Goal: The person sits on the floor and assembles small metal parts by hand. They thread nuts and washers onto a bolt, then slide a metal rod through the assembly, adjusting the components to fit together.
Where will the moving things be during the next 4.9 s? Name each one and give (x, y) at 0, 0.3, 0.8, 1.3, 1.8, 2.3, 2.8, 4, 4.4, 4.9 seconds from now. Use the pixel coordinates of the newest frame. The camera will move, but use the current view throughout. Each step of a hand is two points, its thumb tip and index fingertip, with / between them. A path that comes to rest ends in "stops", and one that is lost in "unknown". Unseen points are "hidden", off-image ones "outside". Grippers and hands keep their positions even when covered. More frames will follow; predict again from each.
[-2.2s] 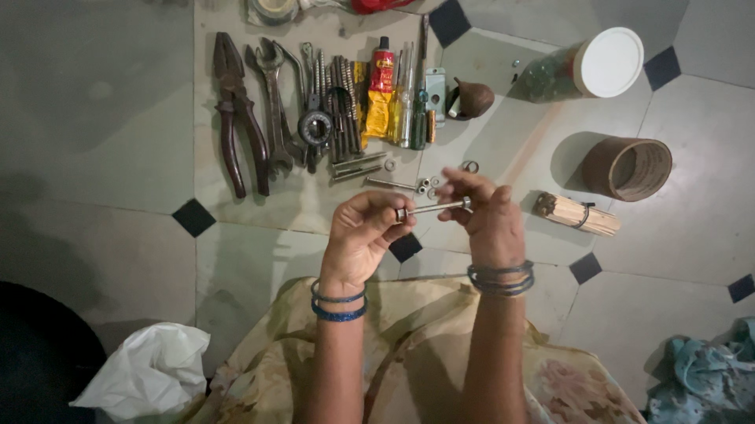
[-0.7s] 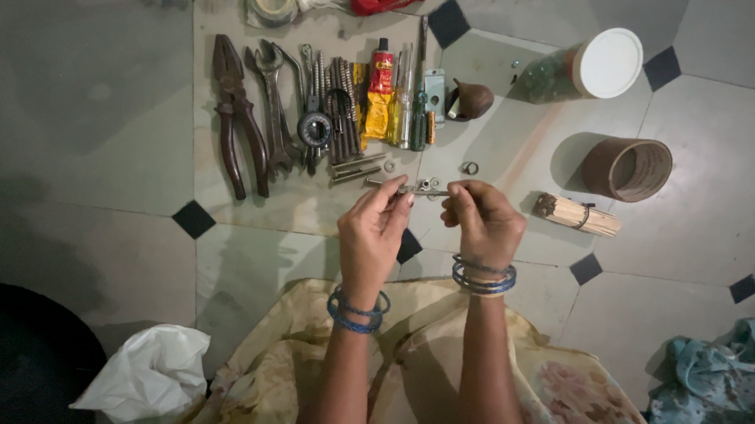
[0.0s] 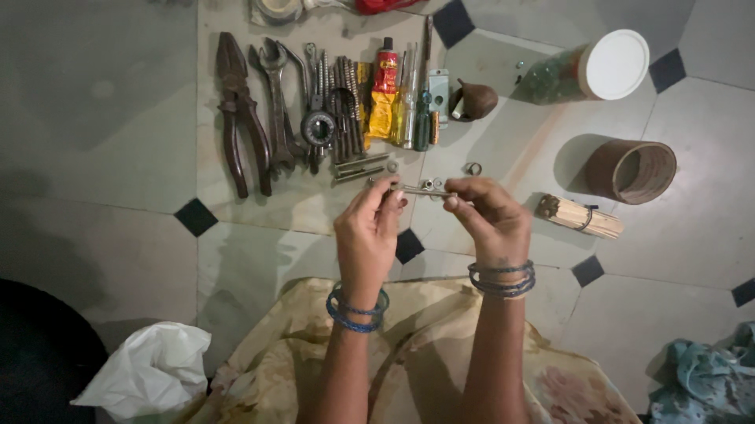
long steel bolt with washers: (426, 192) (427, 193) (421, 186) (430, 196) (431, 194) (431, 194) (426, 193) (431, 195) (436, 193) (465, 199)
left hand: (396, 192)/(394, 178) (397, 192)/(397, 177) (392, 189)/(388, 176) (403, 193)/(403, 178) (403, 193)/(404, 176) (403, 193)/(403, 176) (400, 191)/(398, 174) (403, 197)/(401, 181) (407, 197)/(406, 184) (444, 213)/(449, 207)
right hand: (457, 197)/(456, 181) (459, 186)/(450, 203) (449, 193)/(452, 175) (470, 178)/(443, 208) (465, 180)/(453, 208) (458, 188)/(451, 206) (455, 194)/(454, 199) (457, 192)/(453, 200) (465, 197)/(461, 189) (475, 187)/(471, 166)

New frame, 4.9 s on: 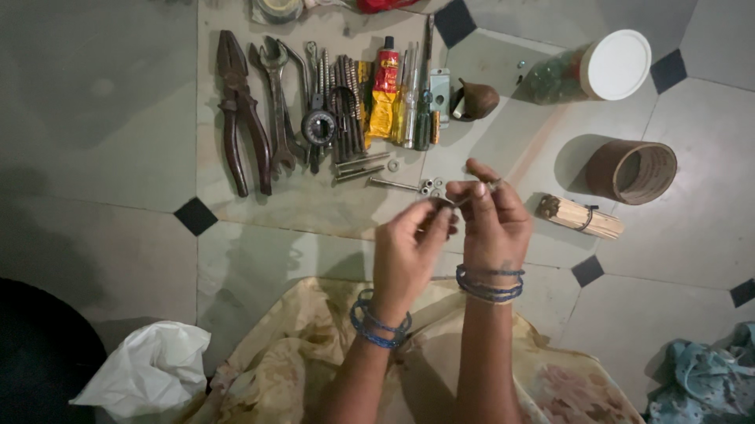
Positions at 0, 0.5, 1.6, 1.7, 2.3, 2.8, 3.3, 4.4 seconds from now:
long steel bolt with washers: (467, 198) (446, 194) (426, 207) (427, 206) (427, 211) (429, 210) (430, 213) (435, 207)
left hand: (447, 212)/(452, 206) (430, 209)/(433, 197) (421, 202)/(420, 195) (419, 199)/(414, 193) (420, 199)/(417, 210) (413, 193)/(408, 198) (418, 198)/(411, 201) (423, 202)/(422, 195)
right hand: (478, 186)/(474, 165) (440, 196)/(445, 183) (435, 209)/(436, 206) (433, 213)/(439, 206) (435, 205)/(428, 210) (426, 216)/(439, 197) (421, 218)/(436, 200) (434, 213)/(442, 202)

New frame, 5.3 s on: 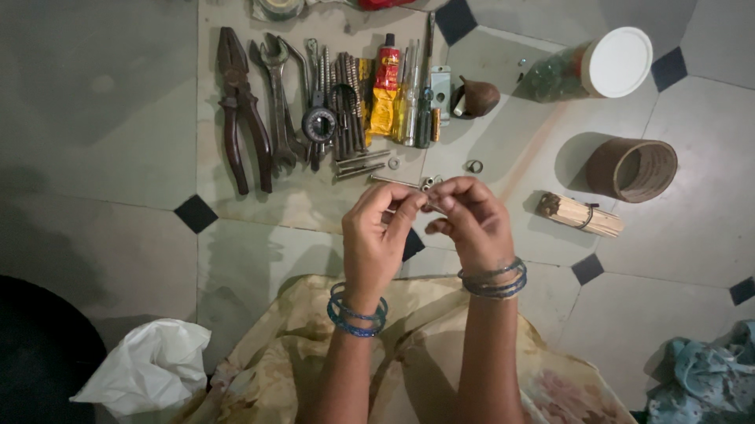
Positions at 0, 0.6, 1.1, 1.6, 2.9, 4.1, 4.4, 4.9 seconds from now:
left hand: (418, 196)/(416, 195) (415, 195)/(417, 196) (413, 197)/(416, 197) (417, 196)/(404, 205) (419, 207)/(421, 192) (417, 213)/(409, 186) (416, 200)/(408, 190) (414, 212)/(406, 180)
right hand: (449, 202)/(441, 199) (442, 208)/(435, 197) (440, 212)/(440, 199) (434, 214)/(440, 205) (431, 214)/(438, 197) (421, 214)/(427, 197) stops

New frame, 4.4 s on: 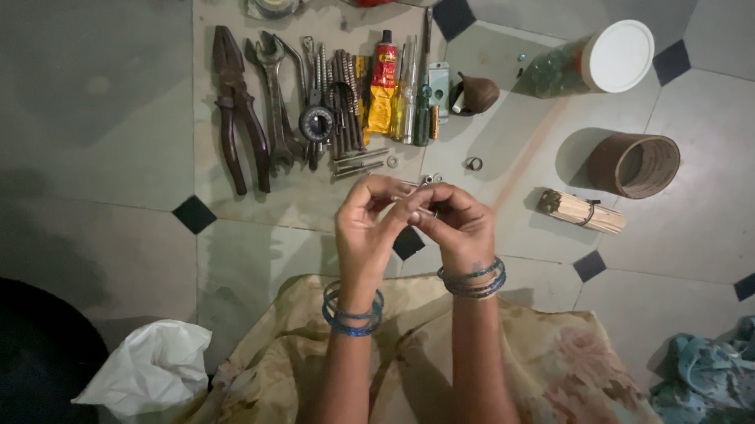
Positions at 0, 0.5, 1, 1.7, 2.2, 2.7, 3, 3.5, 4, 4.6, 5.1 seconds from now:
long steel bolt with washers: (419, 207) (417, 205) (420, 201) (440, 191) (450, 201) (449, 195) (454, 201) (453, 192) (436, 181) stops
small steel hex nut: hidden hidden hidden (448, 192) (461, 205) (455, 196) (464, 202) (457, 192) (438, 180) stops
left hand: (414, 199)/(406, 189) (412, 210)/(404, 179) (418, 204)/(404, 202) (408, 198)/(405, 173) (421, 199)/(423, 177) (411, 198)/(414, 177) (423, 202)/(422, 181) (417, 198)/(416, 178) (400, 194)/(398, 175) stops
right hand: (416, 215)/(422, 199) (418, 212)/(422, 196) (417, 216)/(426, 195) (441, 199)/(447, 181) (473, 184)/(457, 219) (455, 195)/(453, 195) (479, 182)/(459, 206) (445, 199)/(459, 168) (473, 201)/(481, 159) (470, 195)/(470, 159) (469, 195)/(468, 157)

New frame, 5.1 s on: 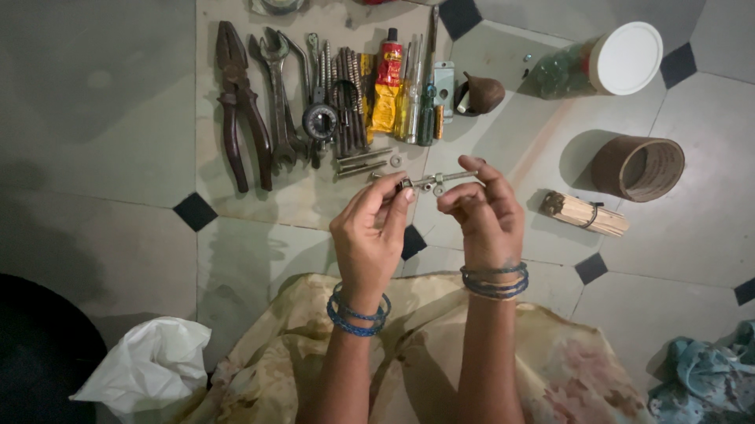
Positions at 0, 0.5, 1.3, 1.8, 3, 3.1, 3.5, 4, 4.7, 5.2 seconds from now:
long steel bolt with washers: (440, 179) (450, 190) (456, 195) (454, 192) (457, 203) (455, 200) (463, 207) (453, 197) stops
small steel hex nut: (439, 178) (450, 190) (455, 195) (452, 192) (457, 203) (454, 200) (456, 205) (447, 194) (454, 202) (452, 200)
left hand: (406, 192)/(400, 176) (414, 194)/(413, 176) (421, 198)/(421, 176) (420, 195)/(419, 175) (427, 202)/(427, 181) (423, 198)/(423, 177) (433, 207)/(433, 186) (419, 195)/(418, 176) (427, 202)/(426, 179) (425, 200)/(424, 178)
right hand: (471, 193)/(470, 155) (450, 201)/(459, 178) (466, 181)/(456, 186) (468, 194)/(466, 182) (460, 189)/(453, 201) (467, 187)/(454, 196) (457, 194)/(456, 203) (453, 194)/(448, 194) (470, 182)/(453, 197) (465, 185)/(454, 195)

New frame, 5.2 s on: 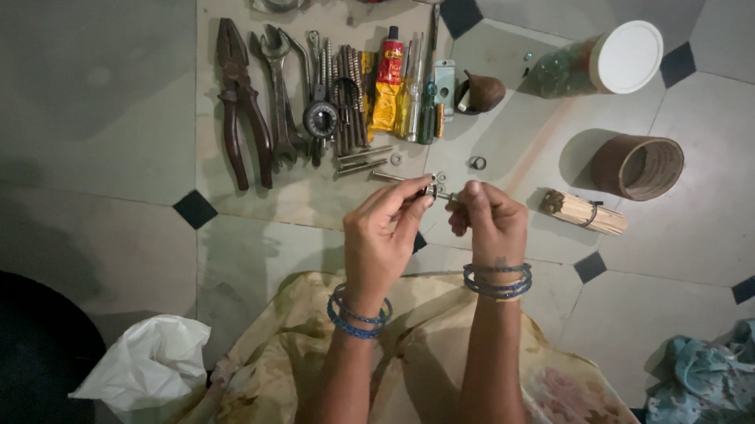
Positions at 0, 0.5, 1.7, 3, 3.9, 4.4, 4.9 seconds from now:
right hand: (466, 183)/(455, 193) (462, 183)/(448, 193) (449, 200)/(449, 196) (455, 190)/(452, 194) (451, 191)/(448, 197) (450, 196)/(447, 196) (454, 190)/(452, 199)

